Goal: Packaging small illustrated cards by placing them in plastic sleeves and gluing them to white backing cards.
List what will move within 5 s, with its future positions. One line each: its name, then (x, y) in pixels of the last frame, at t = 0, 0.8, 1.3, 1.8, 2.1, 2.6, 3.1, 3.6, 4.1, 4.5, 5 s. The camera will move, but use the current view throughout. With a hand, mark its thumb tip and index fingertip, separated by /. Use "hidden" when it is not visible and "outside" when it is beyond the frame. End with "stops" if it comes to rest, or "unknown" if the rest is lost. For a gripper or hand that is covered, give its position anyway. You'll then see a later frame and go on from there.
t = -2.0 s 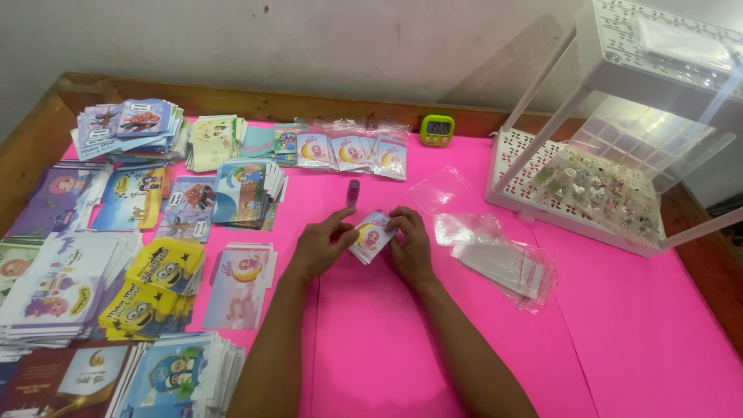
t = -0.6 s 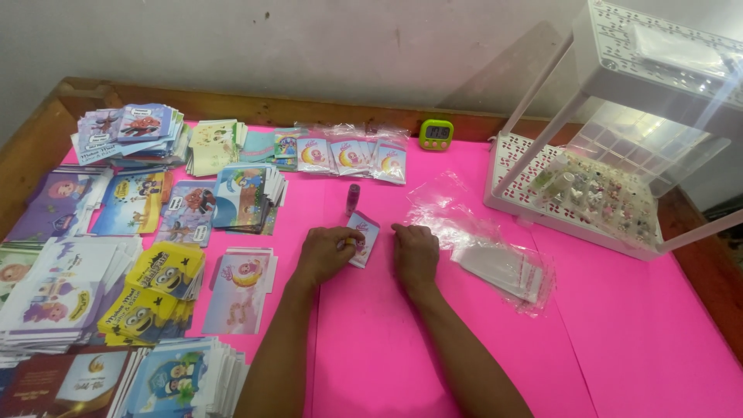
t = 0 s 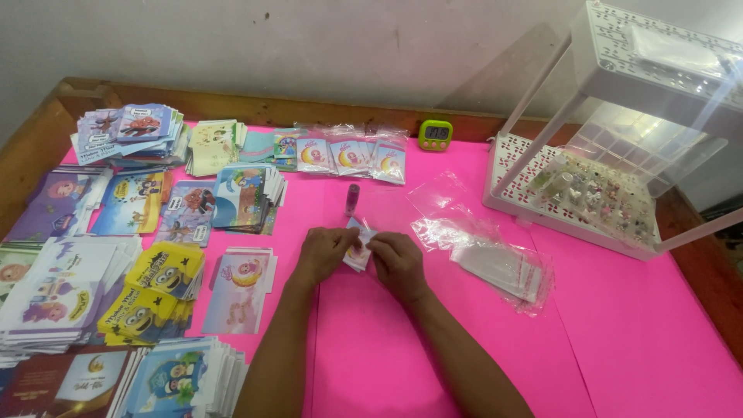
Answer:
folded pink crescent-moon cards: (360, 245) (361, 245) (361, 237) (358, 231) (356, 219) (346, 210) (353, 207) (352, 211) (351, 215) stops
clear plastic sleeve: (374, 242) (367, 266) (373, 278) (370, 275) (371, 272) (370, 273) (367, 272) (369, 272) (378, 274) stops
left hand: (356, 234)/(354, 248) (361, 246)/(359, 244) (364, 244)/(363, 240) (362, 239)/(362, 237) (364, 242)/(364, 226) (352, 230)/(351, 214) (362, 236)/(357, 209) (357, 233)/(357, 213) (357, 234)/(357, 220) (353, 234)/(358, 221) (361, 236)/(362, 224)
right hand: (375, 246)/(368, 246) (381, 235)/(387, 215) (375, 238)/(372, 238) (367, 247)/(365, 243) (368, 244)/(366, 235) (368, 247)/(368, 238) (366, 247)/(367, 243) (368, 244)/(369, 239) (373, 243)/(372, 236) stops

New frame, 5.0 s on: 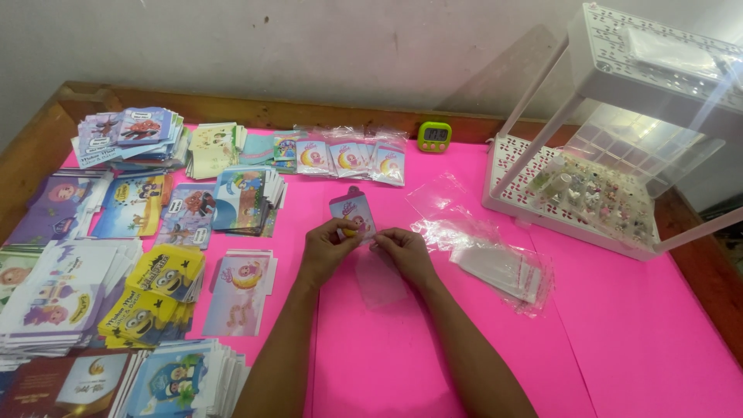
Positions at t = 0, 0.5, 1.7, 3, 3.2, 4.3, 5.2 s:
folded pink crescent-moon cards: (353, 218) (357, 221) (343, 210) (346, 216) (334, 210) (341, 221) (360, 231)
clear plastic sleeve: (380, 275) (387, 273) (381, 260) (393, 263) (379, 267) stops
left hand: (360, 237)/(361, 226) (366, 242)/(362, 232) (347, 225)/(315, 194) (352, 228)/(323, 190) (340, 220)/(306, 193) (335, 218)/(326, 204) (348, 219)/(356, 222)
right hand: (376, 236)/(372, 235) (377, 233)/(375, 230) (372, 245)/(371, 237) (375, 252)/(366, 237) (377, 243)/(374, 234) (366, 246)/(366, 241) (369, 243)/(369, 238)

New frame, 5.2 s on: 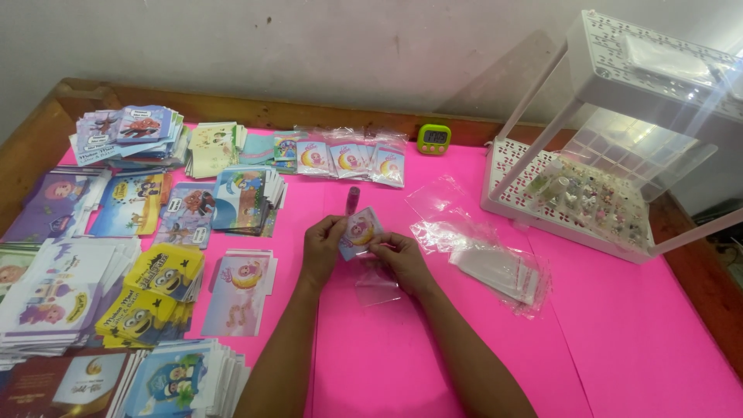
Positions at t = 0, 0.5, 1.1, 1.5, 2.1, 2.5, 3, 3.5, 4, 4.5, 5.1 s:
folded pink crescent-moon cards: (359, 233) (351, 234) (352, 239) (354, 244) (356, 250) (358, 252) (361, 257) (362, 259) (366, 236) (366, 253) (375, 233)
clear plastic sleeve: (375, 274) (382, 276) (388, 279) (390, 282) (393, 281) (395, 278) (395, 271) (396, 270) (392, 271) (383, 286) (377, 267)
left hand: (346, 222)/(355, 225) (339, 225)/(344, 215) (341, 230)/(349, 221) (345, 233)/(354, 227) (349, 238)/(358, 231) (351, 239)/(359, 232) (354, 243)/(364, 237) (357, 246)/(365, 240) (355, 234)/(353, 211) (354, 239)/(365, 223) (357, 244)/(359, 214)
right hand: (367, 246)/(367, 241) (367, 250)/(370, 247) (366, 258)/(367, 248) (369, 258)/(369, 249) (377, 261)/(375, 253) (379, 264)/(376, 251) (382, 260)/(378, 248) (383, 251)/(379, 248) (390, 242)/(388, 240) (378, 263)/(374, 244) (383, 247)/(399, 205)

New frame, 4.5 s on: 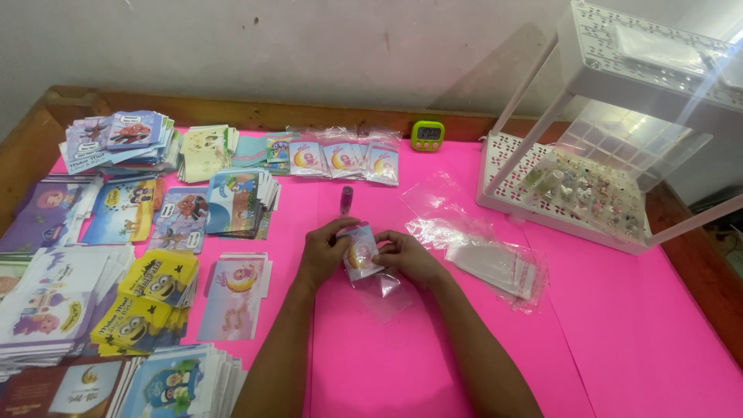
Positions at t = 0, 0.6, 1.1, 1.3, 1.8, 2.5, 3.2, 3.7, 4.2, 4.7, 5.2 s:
folded pink crescent-moon cards: (361, 252) (369, 231) (370, 242) (370, 243) (372, 246) (370, 259) (373, 250) (371, 259) stops
clear plastic sleeve: (378, 284) (372, 265) (371, 274) (371, 274) (372, 275) (375, 288) (379, 277) (372, 279) (372, 273) (374, 264) (374, 265)
left hand: (349, 238)/(359, 221) (352, 243)/(352, 213) (351, 252)/(358, 209) (351, 252)/(361, 213) (354, 251)/(362, 217) (355, 246)/(361, 231) (364, 248)/(362, 223) (361, 242)/(366, 230) (364, 245)/(364, 234) (355, 233)/(359, 229) (364, 243)/(363, 233)
right hand: (373, 261)/(369, 242) (377, 245)/(393, 203) (375, 252)/(384, 208) (376, 252)/(383, 212) (375, 251)/(381, 215) (373, 251)/(374, 226) (375, 252)/(381, 215) (374, 247)/(377, 225) (372, 255)/(375, 221) stops

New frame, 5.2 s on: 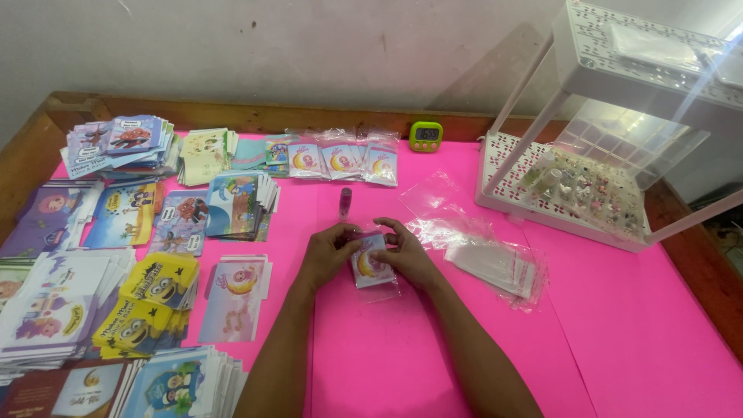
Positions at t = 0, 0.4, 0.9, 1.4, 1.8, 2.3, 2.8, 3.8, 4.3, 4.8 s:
folded pink crescent-moon cards: (373, 260) (369, 264) (373, 265) (374, 265) (372, 262) (369, 252) (368, 238) (385, 183) (383, 165) (383, 172)
clear plastic sleeve: (374, 265) (370, 263) (371, 259) (372, 259) (370, 257) (366, 246) (367, 233) (386, 178) (384, 160) (383, 167)
left hand: (363, 244)/(362, 233) (359, 240)/(360, 235) (361, 242)/(361, 237) (364, 247)/(366, 238) (361, 242)/(363, 234) (347, 231)/(343, 211) (351, 236)/(343, 209) (355, 244)/(359, 234) stops
right hand: (370, 258)/(374, 221) (370, 260)/(373, 221) (369, 262)/(374, 218) (370, 260)/(374, 218) (372, 259)/(376, 219) (371, 255)/(375, 217) (374, 250)/(373, 236) (392, 201)/(402, 189) (386, 181)/(402, 163) (378, 184)/(388, 174)

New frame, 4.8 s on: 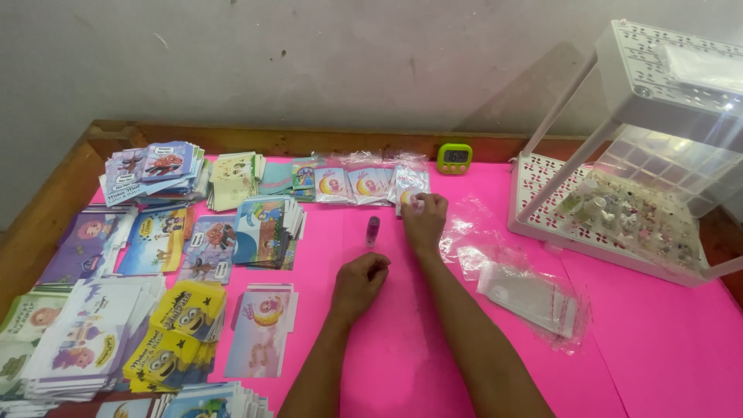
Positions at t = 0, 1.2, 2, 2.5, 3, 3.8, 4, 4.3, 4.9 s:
unfolded moon-print cards with white backs: (261, 330) (261, 330) (261, 330) (261, 330) (261, 330) (263, 334) (267, 333) (294, 317) (390, 313)
left hand: (382, 272)/(388, 263) (384, 270)/(389, 263) (385, 270)/(388, 263) (343, 259)/(347, 254) (292, 274)/(293, 275) (295, 298)/(278, 288) (283, 298)/(280, 297) (310, 283)/(309, 283) (354, 280)/(347, 269)
right hand: (405, 208)/(416, 197) (392, 204)/(411, 188) (405, 215)/(411, 193) (399, 250)/(396, 244) (394, 276)/(395, 269) (395, 280)/(396, 271) (395, 281)/(396, 271) (394, 281)/(395, 270) (419, 260)/(412, 250)

